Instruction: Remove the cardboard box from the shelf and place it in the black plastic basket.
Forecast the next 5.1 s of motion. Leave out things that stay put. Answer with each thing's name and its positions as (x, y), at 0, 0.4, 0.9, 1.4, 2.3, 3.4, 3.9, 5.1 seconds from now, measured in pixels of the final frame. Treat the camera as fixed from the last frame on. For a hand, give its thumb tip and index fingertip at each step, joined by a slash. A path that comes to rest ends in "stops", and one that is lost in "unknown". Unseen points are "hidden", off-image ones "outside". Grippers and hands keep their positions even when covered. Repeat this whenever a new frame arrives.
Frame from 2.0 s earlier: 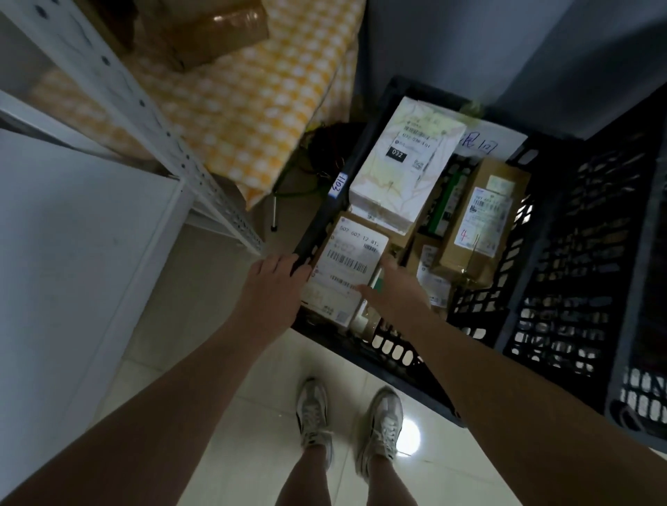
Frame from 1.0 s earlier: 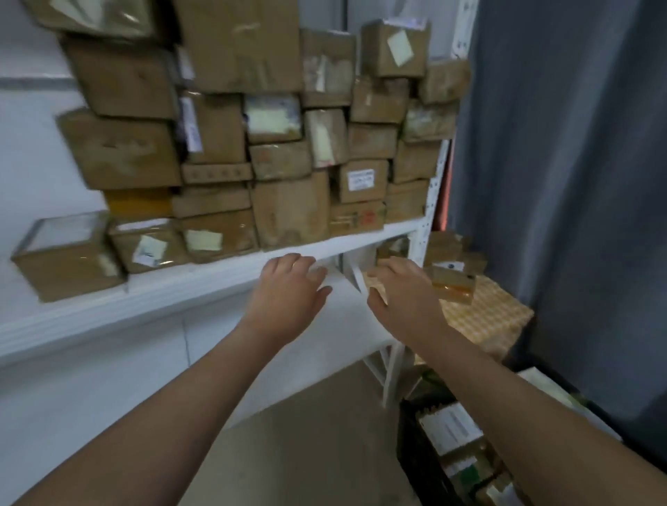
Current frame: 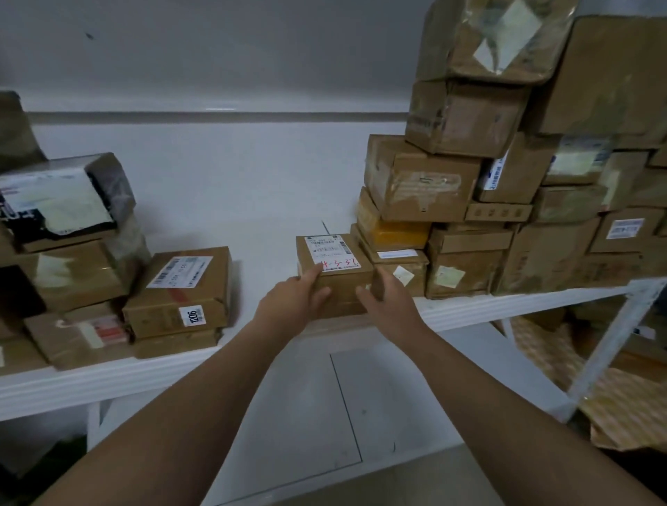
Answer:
cardboard box with red 4-3-32 on its label: (335, 271) (315, 264) (276, 255) (194, 250) (168, 251) stops
cardboard box with 220 label: (495, 40) (495, 40) (495, 40) (495, 40) (495, 40) (500, 36) outside (258, 74)
left hand: (326, 286)/(318, 263) (294, 311)/(284, 297) (269, 323)/(241, 277) (163, 288)/(137, 234) (180, 281)/(179, 252) (511, 10)/outside outside (221, 79)/(195, 62)
right hand: (356, 286)/(357, 270) (344, 300)/(354, 280) (292, 294)/(314, 260) (213, 279)/(221, 229) (226, 259)/(235, 209) (569, 11)/outside outside (273, 114)/(252, 39)

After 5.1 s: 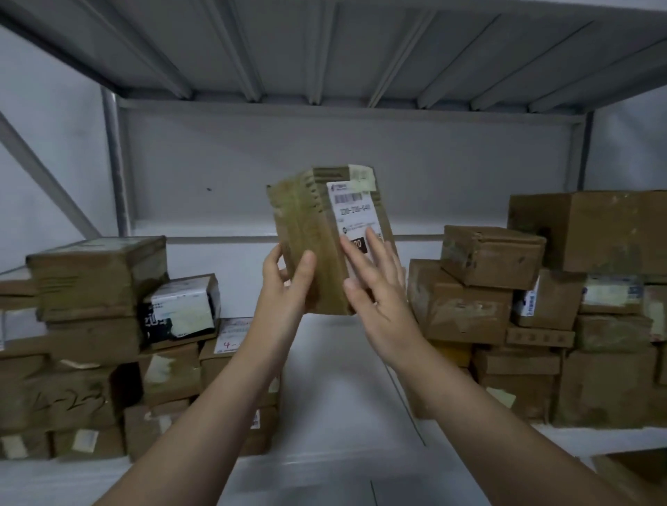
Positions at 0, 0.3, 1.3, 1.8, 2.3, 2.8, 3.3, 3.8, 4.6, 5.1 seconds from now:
cardboard box with 220 label: (331, 238) (309, 257) (366, 309) (552, 482) outside hidden outside outside outside outside
left hand: (314, 255)/(294, 237) (323, 289)/(285, 256) (336, 341)/(327, 298) outside/(491, 430) outside outside outside outside outside outside
right hand: (344, 275)/(337, 237) (332, 304)/(321, 268) (384, 355)/(420, 293) outside/(589, 456) outside unknown

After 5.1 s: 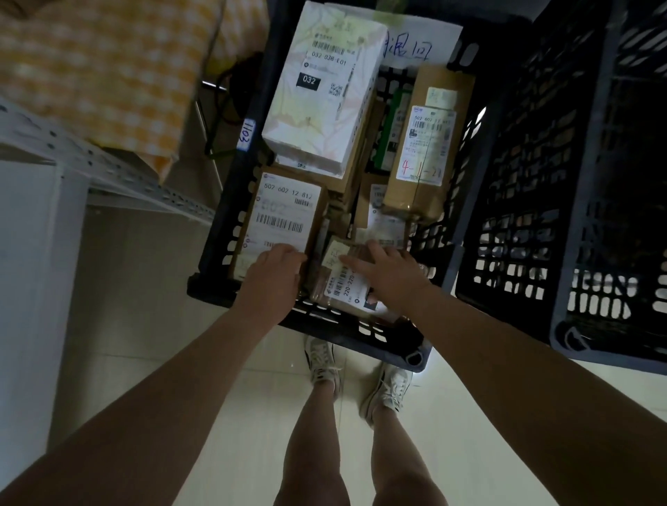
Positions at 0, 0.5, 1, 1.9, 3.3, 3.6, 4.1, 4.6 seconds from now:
cardboard box with 220 label: (349, 282) (363, 283) (363, 283) hidden hidden hidden hidden hidden
left hand: (294, 274)/(303, 253) (297, 257)/(294, 231) unknown
right hand: (371, 293)/(342, 249) (394, 271)/(367, 234) unknown

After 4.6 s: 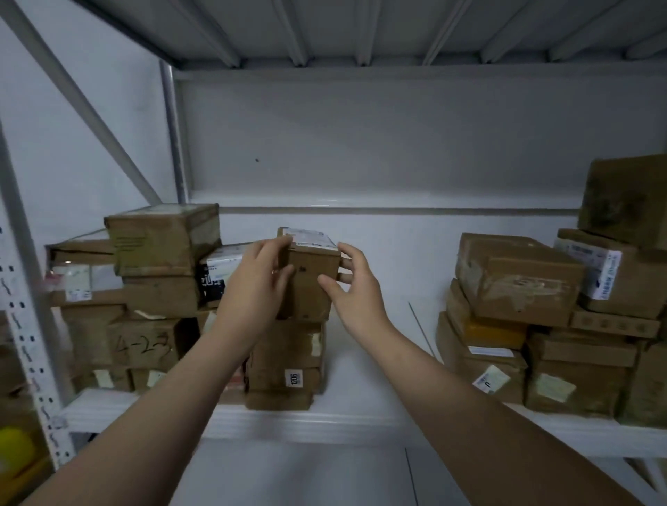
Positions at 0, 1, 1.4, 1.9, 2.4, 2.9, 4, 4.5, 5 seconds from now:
small taped cardboard box with 602 label: (307, 273) (282, 270) stops
cardboard box with 070 label: (518, 279) (518, 279) (518, 279) (533, 278) (506, 254) (490, 239) (456, 285) (450, 295) (483, 429)
left hand: (289, 263)/(289, 232) (306, 287)/(319, 262) (445, 313)/(450, 289) (512, 296)/(501, 251) (503, 307)/(474, 286) (501, 291)/(462, 279) (441, 313)/(396, 273) (406, 319)/(390, 280) (451, 484)/(414, 396)
right hand: (321, 276)/(335, 243) (335, 295)/(335, 265) (510, 307)/(498, 290) (578, 297)/(589, 260) (574, 282)/(553, 268) (496, 307)/(523, 269) (495, 330)/(514, 279) (485, 350)/(510, 299) (522, 505)/(564, 464)

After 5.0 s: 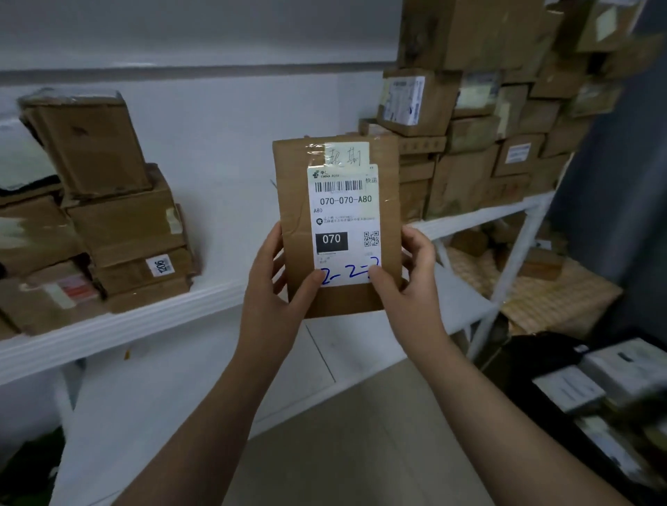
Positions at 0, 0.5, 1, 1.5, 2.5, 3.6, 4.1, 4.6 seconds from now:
cardboard box with 070 label: (340, 224) (526, 298) outside outside outside outside outside hidden
left hand: (323, 272)/(283, 222) (494, 330)/(466, 281) outside/(659, 349) outside outside outside outside (520, 247)/(506, 229)
right hand: (372, 269)/(393, 230) (546, 341)/(584, 311) outside outside outside outside outside (595, 232)/(578, 220)

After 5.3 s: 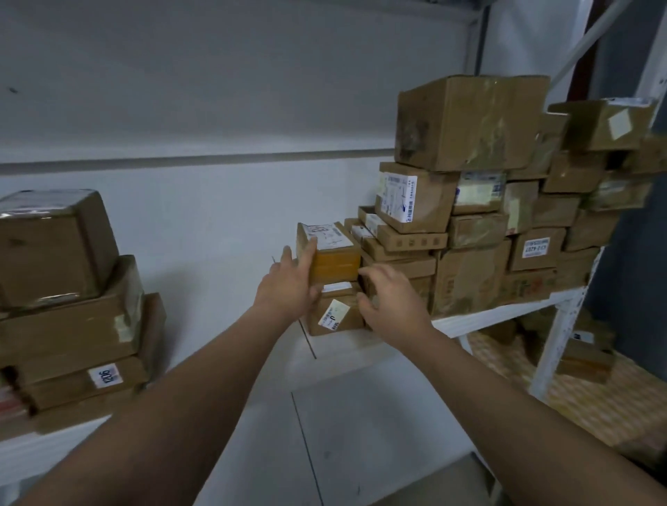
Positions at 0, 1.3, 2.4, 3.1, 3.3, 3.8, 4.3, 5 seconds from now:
small cardboard box with yellow tape: (329, 251) (251, 262) (189, 340) stops
cardboard box with blue-marked label and sticky notes: (335, 309) (335, 309) (335, 309) (327, 286) (322, 280) (320, 283) (309, 294) (324, 314)
left hand: (322, 282)/(312, 235) (231, 305)/(222, 283) (198, 375)/(201, 356) (328, 310)/(318, 283) (327, 315)/(317, 296) (305, 320)/(298, 320) (307, 314)/(276, 300) (317, 334)/(286, 289)
right hand: (360, 288)/(359, 265) (268, 309)/(277, 257) (241, 352)/(238, 317) (357, 320)/(353, 298) (353, 309)/(363, 282) (337, 315)/(348, 314) (327, 329)/(337, 288) (345, 353)/(362, 307)

